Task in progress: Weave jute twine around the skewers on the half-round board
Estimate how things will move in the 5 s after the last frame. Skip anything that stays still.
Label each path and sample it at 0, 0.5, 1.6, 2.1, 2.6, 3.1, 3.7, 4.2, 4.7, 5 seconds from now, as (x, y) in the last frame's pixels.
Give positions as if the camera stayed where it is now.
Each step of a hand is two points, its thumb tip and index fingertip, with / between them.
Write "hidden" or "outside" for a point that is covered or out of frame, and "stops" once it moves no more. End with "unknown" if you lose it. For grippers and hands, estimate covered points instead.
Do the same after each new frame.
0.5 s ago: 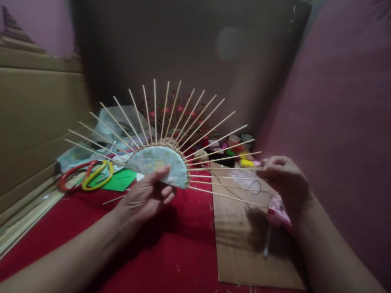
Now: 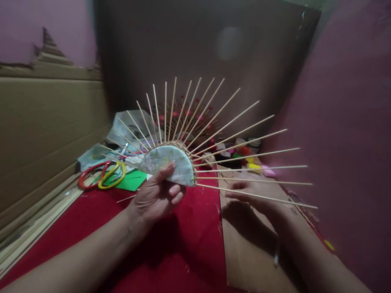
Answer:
half-round board with skewers: (170, 164) (177, 171) (185, 178) (183, 176) (182, 174) (175, 168) (157, 155) (155, 153) (152, 150) (157, 154)
jute twine strand: (219, 181) (210, 206) (213, 218) (213, 217) (213, 218) (223, 192) (232, 182) (235, 184) (236, 184) (223, 180)
left hand: (176, 168)/(173, 171) (186, 175)/(182, 179) (196, 185)/(197, 189) (195, 183)/(195, 187) (194, 179)/(196, 185) (184, 173)/(182, 178) (169, 161)/(165, 163) (168, 158)/(164, 162) (164, 155)/(159, 159) (165, 157)/(161, 161)
right hand: (226, 193)/(229, 200) (216, 189)/(209, 184) (212, 189)/(205, 193) (211, 192)/(202, 189) (213, 193)/(204, 189) (230, 187)/(223, 188) (253, 183)/(259, 193) (257, 194)/(252, 190) (257, 189)/(251, 187) (238, 188)/(237, 188)

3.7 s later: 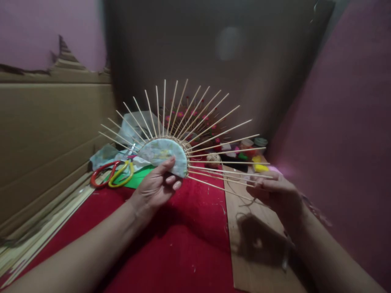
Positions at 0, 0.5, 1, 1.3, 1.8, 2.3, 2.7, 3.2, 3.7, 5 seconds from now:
half-round board with skewers: (164, 155) (162, 153) (159, 150) (163, 154) (178, 164) (189, 175) (188, 173) (186, 175) (182, 178) (188, 159)
jute twine strand: (238, 182) (241, 185) (243, 186) (229, 181) (210, 191) (219, 210) (217, 210) (215, 203) (220, 197) (237, 172)
left hand: (175, 161)/(172, 163) (174, 158)/(171, 162) (171, 155)/(166, 158) (171, 157)/(168, 161) (186, 169)/(187, 174) (201, 184)/(201, 186) (201, 182)/(204, 187) (200, 181)/(202, 186) (210, 190)/(214, 199) (213, 174)/(213, 176)
right hand: (260, 184)/(266, 194) (265, 195)/(259, 191) (265, 190)/(258, 188) (244, 189)/(243, 189) (220, 201)/(211, 187) (223, 196)/(234, 206) (221, 198)/(228, 203) (218, 198)/(228, 219) (219, 193)/(223, 223) (239, 179)/(233, 180)

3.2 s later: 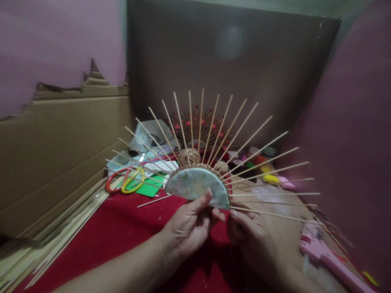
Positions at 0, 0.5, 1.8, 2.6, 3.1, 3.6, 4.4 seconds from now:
half-round board with skewers: (198, 184) (194, 187) (199, 168) (172, 164) (177, 161) (182, 169) (181, 173)
jute twine strand: (229, 215) (235, 210) (249, 183) (250, 180) (249, 179) (235, 193) (235, 193)
left hand: (211, 190)/(213, 196) (222, 200)/(226, 210) (224, 184)/(223, 185) (191, 181)/(194, 178) (202, 180)/(199, 179) (207, 184)/(210, 188) (205, 186)/(207, 189)
right hand: (230, 209)/(240, 232) (231, 204)/(236, 236) (251, 190)/(244, 190) (258, 185)/(259, 189) (257, 190)/(257, 193) unknown

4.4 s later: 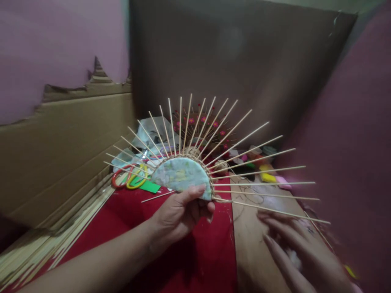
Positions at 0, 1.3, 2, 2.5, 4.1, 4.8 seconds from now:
half-round board with skewers: (183, 175) (192, 187) (184, 176) (184, 176) (193, 187) (194, 187)
jute twine strand: (242, 189) (231, 204) (253, 195) (259, 196) (229, 198) (231, 197)
left hand: (205, 187)/(207, 190) (213, 205)/(214, 204) (203, 191)/(202, 189) (202, 192)/(201, 189) (212, 207)/(217, 207) (215, 207)/(216, 204)
right hand: (274, 245)/(266, 228) (229, 202)/(226, 203) (272, 196)/(274, 198) (288, 195)/(294, 200) (227, 201)/(224, 199) (223, 198)/(225, 199)

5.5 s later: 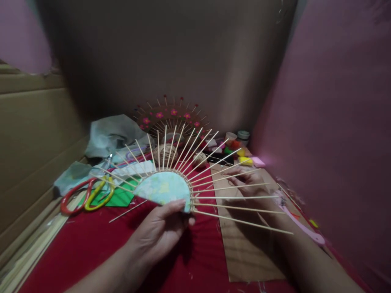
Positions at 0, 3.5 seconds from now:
half-round board with skewers: (165, 188) (170, 194)
left hand: (187, 204)/(185, 199) (189, 215)/(190, 192)
right hand: (228, 176)/(226, 177) (229, 168)/(228, 170)

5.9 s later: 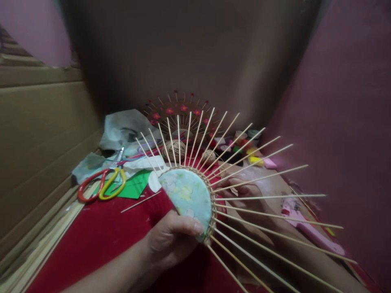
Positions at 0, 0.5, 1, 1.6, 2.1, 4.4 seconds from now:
half-round board with skewers: (188, 196) (185, 194) (183, 193) (185, 192) (186, 193) (195, 205)
left hand: (202, 229)/(212, 208) (201, 223)/(204, 200) (199, 220)/(201, 208) (201, 220)/(199, 209) (202, 221)/(200, 210) (207, 246)/(222, 220)

